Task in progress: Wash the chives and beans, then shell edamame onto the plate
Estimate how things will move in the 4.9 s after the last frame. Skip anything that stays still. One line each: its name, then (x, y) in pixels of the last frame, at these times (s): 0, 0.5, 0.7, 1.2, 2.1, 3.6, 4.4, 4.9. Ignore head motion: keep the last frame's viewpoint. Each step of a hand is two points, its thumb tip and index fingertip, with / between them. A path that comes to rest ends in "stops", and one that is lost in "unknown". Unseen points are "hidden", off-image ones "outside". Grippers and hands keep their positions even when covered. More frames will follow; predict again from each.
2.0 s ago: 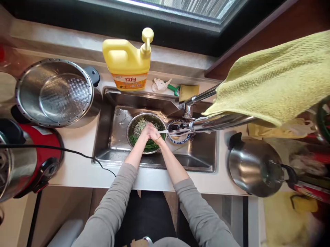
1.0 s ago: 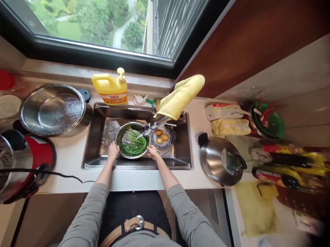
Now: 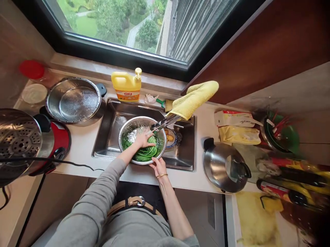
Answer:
stainless steel bowl: (142, 141) (146, 142) (146, 143) (143, 146) (137, 146) (137, 161) stops
bunch of green chives: (143, 147) (147, 148) (146, 147) (143, 150) (138, 150) (138, 164) (139, 165) (143, 168)
left hand: (156, 145)/(154, 134) (149, 138)/(153, 131) (153, 141)/(153, 129) (148, 133)/(149, 131) (147, 135)/(147, 134) (142, 150)/(141, 152) (143, 148)/(144, 149) (144, 135)/(144, 136)
right hand: (151, 157)/(154, 157) (155, 160)/(158, 160) (156, 160)/(158, 160) (155, 163)/(157, 163) (151, 164)/(153, 163) (151, 177)/(152, 176) stops

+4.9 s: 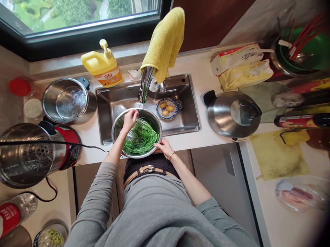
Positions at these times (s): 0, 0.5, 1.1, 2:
stainless steel bowl: (137, 133) (136, 134) (136, 121) (140, 119)
bunch of green chives: (141, 137) (141, 138) (142, 127) (149, 123)
left hand: (136, 112)/(138, 113) (142, 103)/(142, 104) (140, 116)/(141, 113) (155, 113)/(148, 107)
right hand: (153, 145)/(156, 144) (153, 145)/(156, 144) (153, 130)/(156, 129) (155, 121)/(158, 120)

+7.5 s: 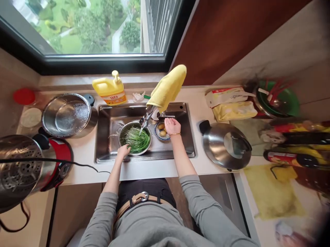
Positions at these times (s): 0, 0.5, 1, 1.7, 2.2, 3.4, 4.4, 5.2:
left hand: (130, 147)/(129, 145) (141, 144)/(139, 140) (133, 154)/(129, 145) outside outside outside outside outside
right hand: (171, 119)/(171, 118) (174, 110)/(171, 114) (131, 153)/(127, 150) outside unknown

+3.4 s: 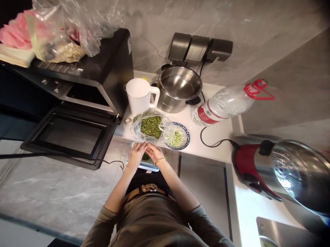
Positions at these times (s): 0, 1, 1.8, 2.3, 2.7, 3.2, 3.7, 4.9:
left hand: (146, 147)/(148, 144) (146, 146)/(148, 145) (146, 142)/(148, 143) (145, 144)/(145, 144) (146, 145)/(147, 147) (144, 150)/(146, 146) (137, 149)/(138, 148) (135, 161)/(138, 158)
right hand: (148, 144)/(149, 145) (149, 143)/(149, 142) (148, 142)/(148, 140) (148, 144)/(148, 144) (148, 147)/(146, 146) (147, 148)/(147, 149) (151, 154)/(147, 151) (148, 157)/(146, 156)

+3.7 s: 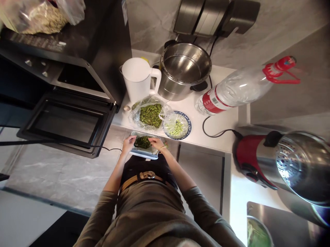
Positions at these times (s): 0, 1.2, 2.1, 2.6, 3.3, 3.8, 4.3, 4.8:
green edamame pod: hidden hidden hidden hidden hidden (145, 121) (146, 120) (154, 121)
left hand: (135, 138)/(137, 137) (134, 150)/(137, 147) (137, 148)/(139, 145) (138, 148)/(140, 144) (142, 120)/(143, 120) (148, 121)/(148, 121) (147, 120)/(148, 118) (152, 123)/(154, 120)
right hand: (150, 143)/(147, 140) (148, 146)/(146, 145) (146, 141)/(144, 138) (144, 137)/(143, 137) (149, 142)/(149, 141) (157, 128)/(155, 126) (182, 125)/(181, 122) (158, 121)/(157, 119)

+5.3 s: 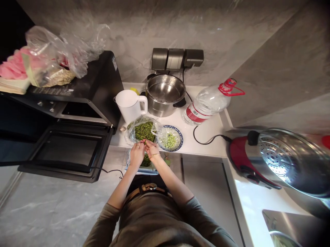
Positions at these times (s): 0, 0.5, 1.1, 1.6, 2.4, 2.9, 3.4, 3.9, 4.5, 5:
green edamame pod: (144, 143) (145, 143) (147, 144) (148, 145) (148, 150) hidden hidden hidden hidden hidden
green edamame pod: hidden hidden hidden hidden hidden (139, 147) (148, 154) (146, 151) (147, 156) (147, 157)
left hand: (143, 146)/(144, 145) (145, 146)/(147, 147) (146, 147)/(147, 151) (148, 149)/(149, 153) (147, 152)/(147, 153) (141, 148)/(142, 153) (147, 154)/(147, 155) (144, 152)/(146, 155) (146, 156)/(145, 158) (146, 156)/(145, 155)
right hand: (145, 140)/(145, 141) (146, 142)/(145, 142) (148, 142)/(146, 142) (149, 143)/(148, 143) (147, 149)/(149, 153) (149, 154)/(149, 158) (148, 151)/(148, 155) (146, 150)/(146, 154) (145, 154)/(146, 158) (145, 156)/(146, 157)

